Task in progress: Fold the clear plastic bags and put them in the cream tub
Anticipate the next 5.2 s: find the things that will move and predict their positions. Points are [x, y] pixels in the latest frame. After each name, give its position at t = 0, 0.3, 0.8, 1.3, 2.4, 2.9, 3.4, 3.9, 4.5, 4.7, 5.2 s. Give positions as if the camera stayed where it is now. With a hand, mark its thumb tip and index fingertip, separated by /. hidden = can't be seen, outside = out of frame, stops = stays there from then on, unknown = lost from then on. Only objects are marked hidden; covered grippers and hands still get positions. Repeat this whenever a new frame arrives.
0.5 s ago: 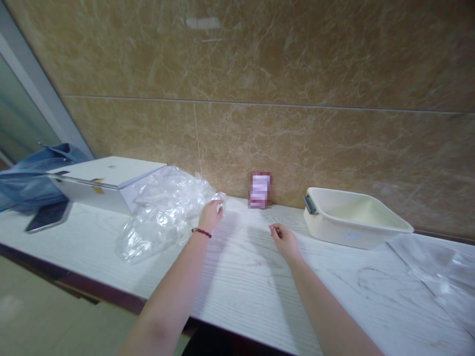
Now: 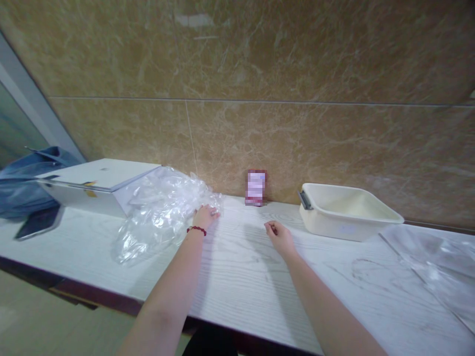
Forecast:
clear plastic bag: [212, 204] [215, 209] [245, 225] [247, 238] [253, 245] [246, 227] [262, 223] [285, 250] [261, 215] [266, 205] [259, 228]
left hand: [219, 214]/[216, 211] [215, 208]/[213, 210] [240, 212]/[233, 221] [247, 214]/[246, 224] [248, 221]/[248, 226] [231, 209]/[234, 209] [251, 213]/[249, 203] [274, 224]/[274, 220] [255, 188]/[250, 184] [254, 179]/[251, 178] [243, 223]/[244, 223]
right hand: [267, 225]/[265, 228] [266, 226]/[265, 229] [256, 234]/[256, 225] [265, 229]/[261, 229] [274, 221]/[273, 226] [263, 232]/[267, 234] [284, 212]/[286, 214] [279, 220]/[276, 209] [279, 185]/[281, 185] [282, 177]/[284, 177] [279, 238]/[275, 234]

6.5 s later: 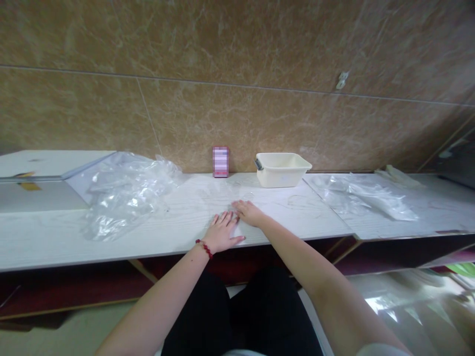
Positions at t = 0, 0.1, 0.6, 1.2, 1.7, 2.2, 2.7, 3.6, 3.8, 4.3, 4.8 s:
left hand: [243, 238]/[239, 217] [243, 242]/[239, 219] [246, 251]/[242, 217] [246, 251]/[244, 220] [245, 251]/[244, 221] [247, 249]/[244, 221] [245, 214]/[245, 205] [236, 196]/[238, 198] [235, 200]/[235, 199] [230, 203]/[233, 200] [229, 203]/[231, 200]
right hand: [236, 212]/[231, 205] [239, 210]/[237, 201] [255, 195]/[256, 194] [255, 194]/[255, 195] [248, 197]/[250, 190] [249, 196]/[249, 194] [250, 201]/[250, 201] [241, 201]/[242, 200] [246, 204]/[242, 196] stops

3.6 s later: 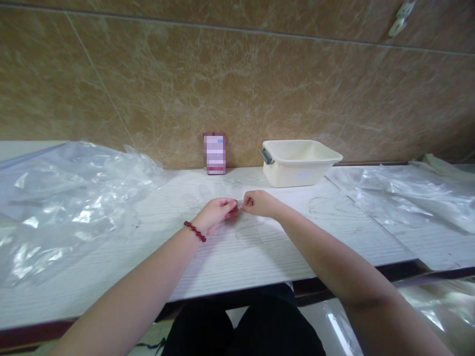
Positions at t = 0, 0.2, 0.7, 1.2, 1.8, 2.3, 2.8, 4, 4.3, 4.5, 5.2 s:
clear plastic bag: [234, 206] [234, 208] [236, 209] [236, 211] [235, 212] [235, 213] [235, 213] [215, 217] stops
left hand: [236, 203]/[239, 205] [235, 207]/[235, 206] [228, 213]/[233, 207] [226, 212]/[230, 206] [227, 210]/[230, 206] [238, 212]/[237, 203] [233, 227]/[231, 211] [185, 195]/[179, 195] [191, 193]/[189, 197] [194, 188]/[194, 190] [202, 208]/[197, 201]
right hand: [244, 208]/[245, 207] [251, 214]/[244, 202] [253, 215]/[246, 205] [251, 216]/[243, 206] [245, 217]/[241, 205] [250, 223]/[241, 205] [252, 227]/[242, 202] [198, 194]/[196, 190] [196, 192]/[191, 186] [196, 196]/[190, 186] [203, 192]/[200, 190]

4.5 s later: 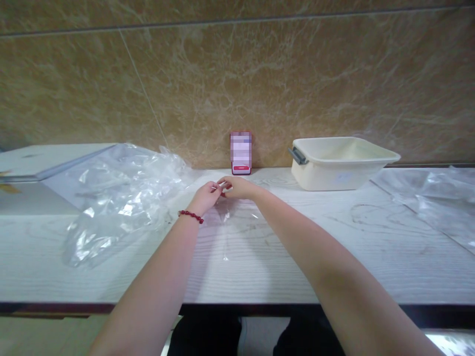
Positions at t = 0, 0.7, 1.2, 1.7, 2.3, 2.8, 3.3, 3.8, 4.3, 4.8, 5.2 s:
left hand: [222, 188]/[221, 190] [229, 208]/[224, 201] [230, 214]/[229, 205] [227, 212]/[224, 205] [222, 206]/[221, 199] [226, 211]/[227, 202] [229, 210]/[228, 200] [229, 210]/[231, 202] [227, 211]/[227, 200] [229, 210]/[228, 201] [225, 213]/[226, 200]
right hand: [224, 197]/[217, 185] [230, 192]/[227, 190] [249, 200]/[246, 200] [243, 197]/[240, 197] [247, 199]/[243, 199] [254, 199]/[243, 196] [254, 199]/[243, 197] [255, 198]/[244, 197] [255, 197]/[246, 198] [256, 197]/[246, 198] [264, 188]/[254, 187]

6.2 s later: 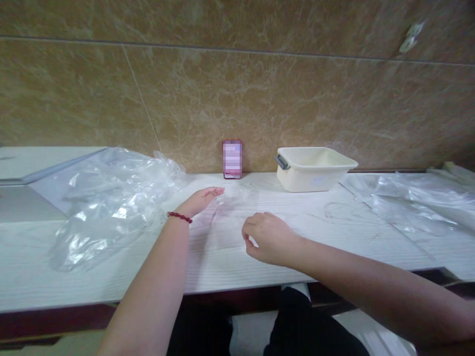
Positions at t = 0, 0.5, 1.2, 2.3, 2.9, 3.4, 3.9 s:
clear plastic bag: [235, 219] [238, 206] [237, 201] stops
left hand: [221, 191]/[225, 191] [206, 184]/[229, 189] [224, 191]/[226, 189] [222, 204]/[220, 193] [215, 190]/[214, 189] [222, 193]/[218, 187] [225, 196]/[223, 186]
right hand: [249, 242]/[248, 241] [249, 192]/[246, 195] [251, 198]/[253, 201] [257, 203]/[258, 186] [261, 188]/[262, 185] [258, 190]/[258, 185] [257, 196]/[253, 191]

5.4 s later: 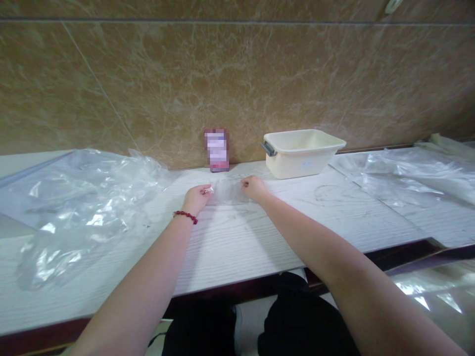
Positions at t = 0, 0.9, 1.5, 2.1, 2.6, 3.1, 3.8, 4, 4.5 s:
left hand: [212, 193]/[212, 187] [202, 190]/[204, 180] [209, 194]/[202, 188] [202, 203]/[200, 194] [234, 196]/[236, 185] [230, 199]/[223, 190] [212, 206]/[214, 194] [210, 206]/[212, 204] [211, 204]/[209, 206]
right hand: [245, 187]/[240, 185] [220, 199]/[226, 185] unknown

